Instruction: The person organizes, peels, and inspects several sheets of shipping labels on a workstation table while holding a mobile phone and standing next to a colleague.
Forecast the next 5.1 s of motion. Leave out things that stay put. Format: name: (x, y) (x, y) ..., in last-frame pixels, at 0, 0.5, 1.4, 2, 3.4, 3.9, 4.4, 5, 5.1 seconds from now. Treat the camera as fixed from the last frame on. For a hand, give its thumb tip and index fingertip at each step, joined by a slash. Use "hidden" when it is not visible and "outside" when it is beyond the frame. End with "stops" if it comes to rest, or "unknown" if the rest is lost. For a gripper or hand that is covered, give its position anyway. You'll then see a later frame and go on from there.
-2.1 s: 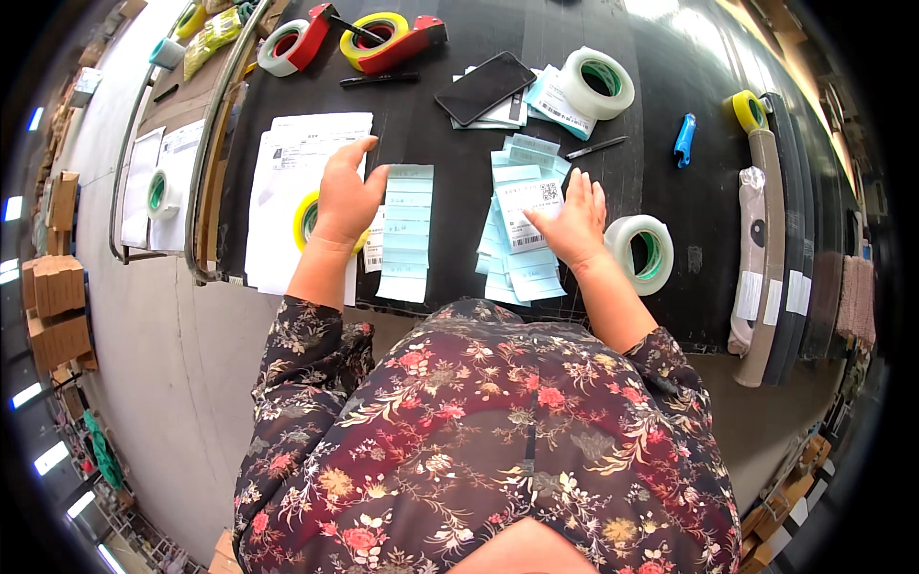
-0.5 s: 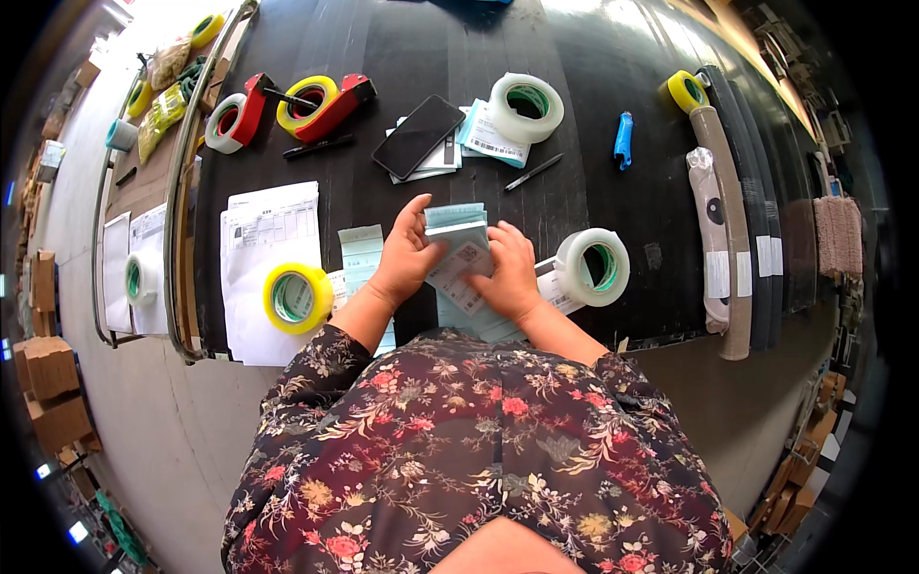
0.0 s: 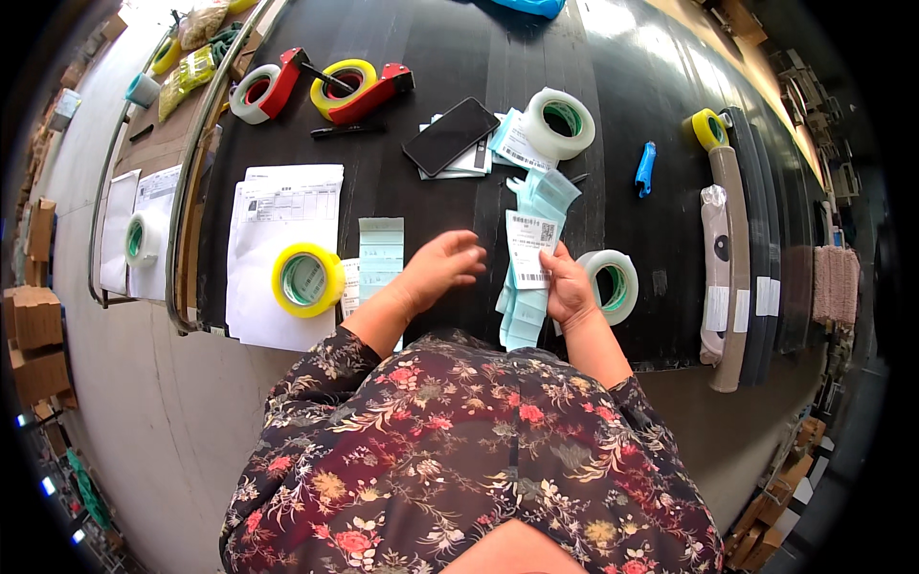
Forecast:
bunch of light blue label strips: (531, 255) (534, 239) (528, 240) (563, 223) (464, 148) (466, 152) (473, 152) stops
black smartphone: (449, 136) (456, 133) (456, 139) (466, 193) (455, 118) (456, 140) stops
folded shipping labels with black stripe: (467, 158) (467, 158) (478, 161) (476, 223) (480, 240) stops
left hand: (475, 251)/(475, 239) (442, 175)/(429, 130) (444, 171)/(424, 115) (452, 234)/(454, 164) (462, 131)/(425, 99) (467, 155)/(433, 110) (453, 180)/(442, 139) (458, 279)/(466, 252) (456, 267)/(463, 247)
right hand: (540, 251)/(532, 235) (546, 236)/(542, 216) (540, 237)/(535, 220) (576, 222)/(573, 203) (473, 138)/(468, 122) (476, 140)/(494, 116) (484, 156)/(497, 133) (508, 258)/(515, 244) (511, 253)/(515, 242)

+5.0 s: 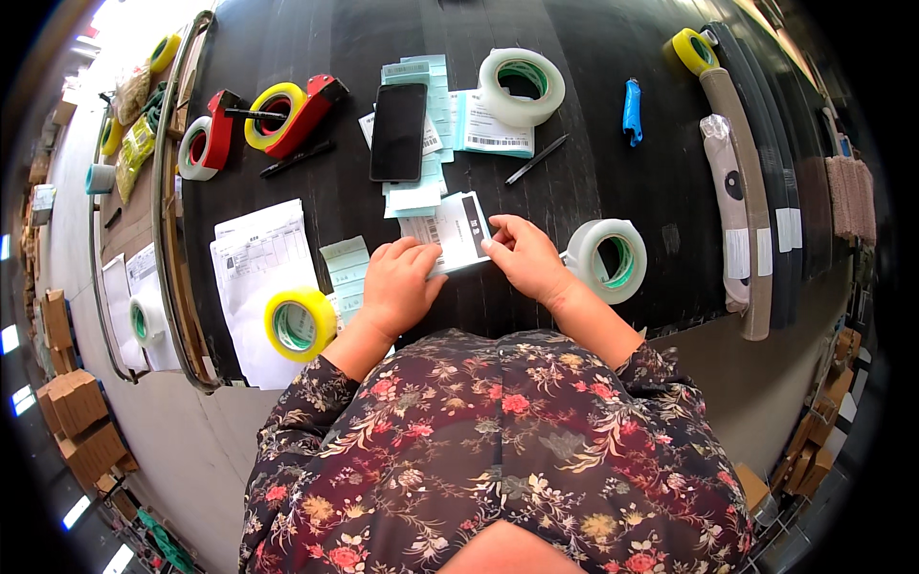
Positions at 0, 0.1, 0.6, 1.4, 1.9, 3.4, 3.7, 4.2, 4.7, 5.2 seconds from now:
black smartphone: (398, 132) (398, 132) (398, 132) (398, 132) (398, 132) (399, 124) (388, 112) (371, 115) (412, 127) (411, 136)
folded shipping labels with black stripe: (448, 235) (446, 231) (441, 222) (460, 283) (505, 255) (518, 222) (510, 208) (471, 188) (471, 192) (515, 234)
white shipping label with QR code: hidden hidden (444, 223) (444, 223) (444, 223) (477, 136) (469, 127) (429, 125) (444, 122) (443, 134)
left hand: (438, 276)/(438, 249) (432, 266)/(433, 245) (422, 258)/(406, 220) (415, 319)/(425, 322) (417, 267)/(420, 249) (417, 167)/(366, 125) (396, 149)/(359, 133) (368, 147)/(354, 135) (422, 170)/(377, 126) (325, 220)/(308, 192)
right hand: (486, 244)/(493, 223) (488, 238)/(494, 221) (493, 228)/(489, 222) (538, 225)/(495, 218) (535, 249)/(525, 226) (499, 151)/(492, 151) (489, 139)/(476, 137) (447, 132)/(443, 135) (442, 140)/(444, 139) (457, 180)/(458, 165)

